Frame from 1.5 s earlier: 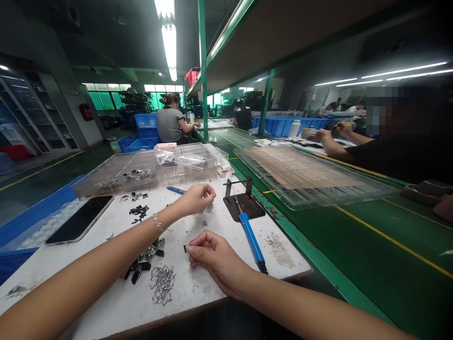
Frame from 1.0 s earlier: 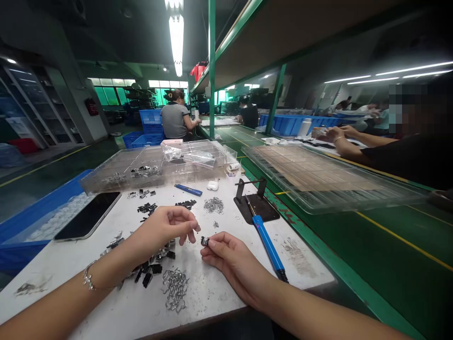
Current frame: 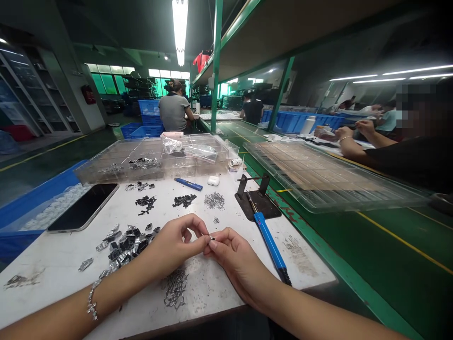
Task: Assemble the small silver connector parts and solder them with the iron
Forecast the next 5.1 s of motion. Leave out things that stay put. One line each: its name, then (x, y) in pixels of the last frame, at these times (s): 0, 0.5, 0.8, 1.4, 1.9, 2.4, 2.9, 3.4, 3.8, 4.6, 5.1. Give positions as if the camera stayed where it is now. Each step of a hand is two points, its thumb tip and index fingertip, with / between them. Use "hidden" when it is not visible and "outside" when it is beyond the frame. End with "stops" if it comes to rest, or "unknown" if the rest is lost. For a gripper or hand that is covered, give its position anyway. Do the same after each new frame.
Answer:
small black and silver connector: (212, 239) (209, 240) (208, 241) (209, 250) (209, 243) (207, 244) (208, 248) (210, 256) (209, 250) (208, 242) (207, 245)
left hand: (210, 237)/(208, 237) (209, 239)/(209, 241) (208, 244)/(207, 245) (202, 257)/(202, 254) (205, 238)/(203, 255) (203, 248)/(202, 268) (203, 251)/(202, 273) (205, 261)/(194, 271) (205, 255)/(198, 270) (203, 243)/(197, 262) (201, 250)/(195, 260)
right hand: (212, 242)/(216, 241) (212, 241)/(215, 239) (212, 243)/(214, 240) (209, 252)/(213, 248) (212, 243)/(214, 243) (210, 246)/(210, 246) (209, 251)/(212, 247) (208, 257)/(218, 254) (209, 250)/(217, 252) (210, 247)/(209, 242) (211, 246)/(209, 241)

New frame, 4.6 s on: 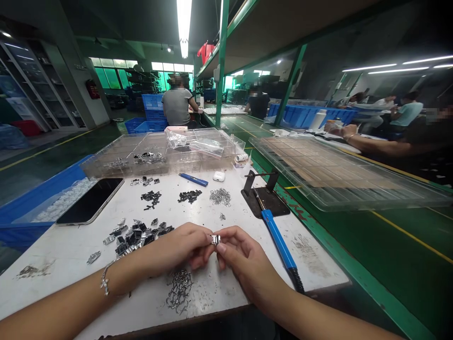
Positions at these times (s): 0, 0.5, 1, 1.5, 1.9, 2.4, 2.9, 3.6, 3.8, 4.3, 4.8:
left hand: (210, 240)/(204, 260) (208, 248)/(202, 257) (209, 247)/(213, 243) (211, 242)/(214, 243) (210, 245)/(213, 245) (213, 247)/(213, 250) (210, 248)/(213, 248) (212, 241)/(213, 244) (211, 240)/(208, 253) (206, 249)/(197, 257) (209, 249)/(202, 259)

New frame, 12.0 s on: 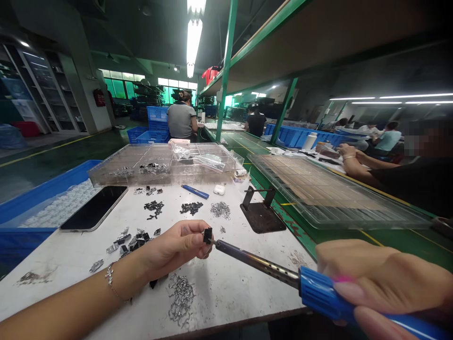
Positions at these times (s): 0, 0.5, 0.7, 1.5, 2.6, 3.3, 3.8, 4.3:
small black and silver connector: (208, 235) (205, 229) (207, 224) (214, 239) (216, 266) (218, 266) (220, 263) (227, 252)
blue soldering iron: hidden hidden (319, 258) (268, 245) (272, 249) stops
pile of silver wire clips: (181, 299) (181, 299) (181, 299) (181, 299) (181, 299) (183, 298) (193, 286) (205, 282)
left hand: (204, 237)/(208, 243) (203, 229)/(206, 239) (204, 224)/(206, 229) (207, 244)/(213, 238) (198, 229)/(203, 220) (181, 296)/(194, 273) (188, 307)/(200, 281) (215, 309)/(218, 290)

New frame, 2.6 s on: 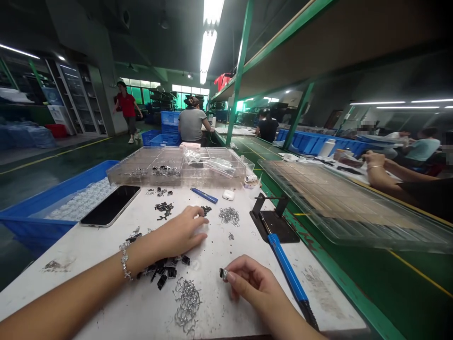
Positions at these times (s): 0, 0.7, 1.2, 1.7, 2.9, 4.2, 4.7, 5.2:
small black and silver connector: (224, 274) (226, 274) (228, 271) (235, 260) (233, 261) (231, 263) stops
pile of silver wire clips: (187, 303) (190, 303) (201, 293) (213, 289) (211, 271) (211, 271) (211, 271) hidden
left hand: (206, 234)/(211, 225) (188, 301)/(201, 279) (193, 314)/(207, 288) (221, 320)/(225, 300) (229, 293)/(223, 280) (227, 260)/(230, 264) (230, 265)/(221, 260) (229, 263)/(220, 259)
right hand: (227, 272)/(226, 275) (229, 273)/(230, 277) (231, 269)/(231, 275) (240, 258)/(239, 265) (237, 260)/(237, 266) (233, 265)/(231, 263) (232, 272)/(232, 267) (234, 274)/(232, 269)

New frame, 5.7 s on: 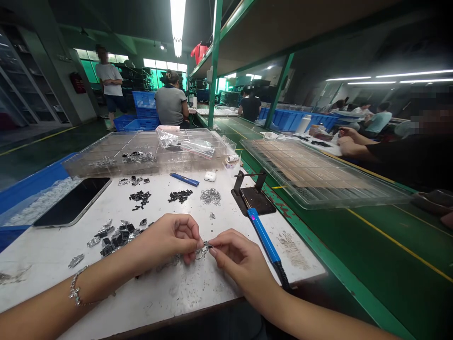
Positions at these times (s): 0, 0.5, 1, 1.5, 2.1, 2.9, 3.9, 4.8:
single silver wire clip: (202, 248) (201, 249) (200, 250) (200, 249) (202, 248) (204, 249) (207, 244) (209, 243)
left hand: (206, 248)/(199, 241) (204, 247)/(198, 243) (205, 248)/(198, 244) (205, 249)/(198, 244) (205, 248)/(198, 243) (203, 250)/(198, 250) (206, 243)/(208, 245) (203, 244)/(209, 245)

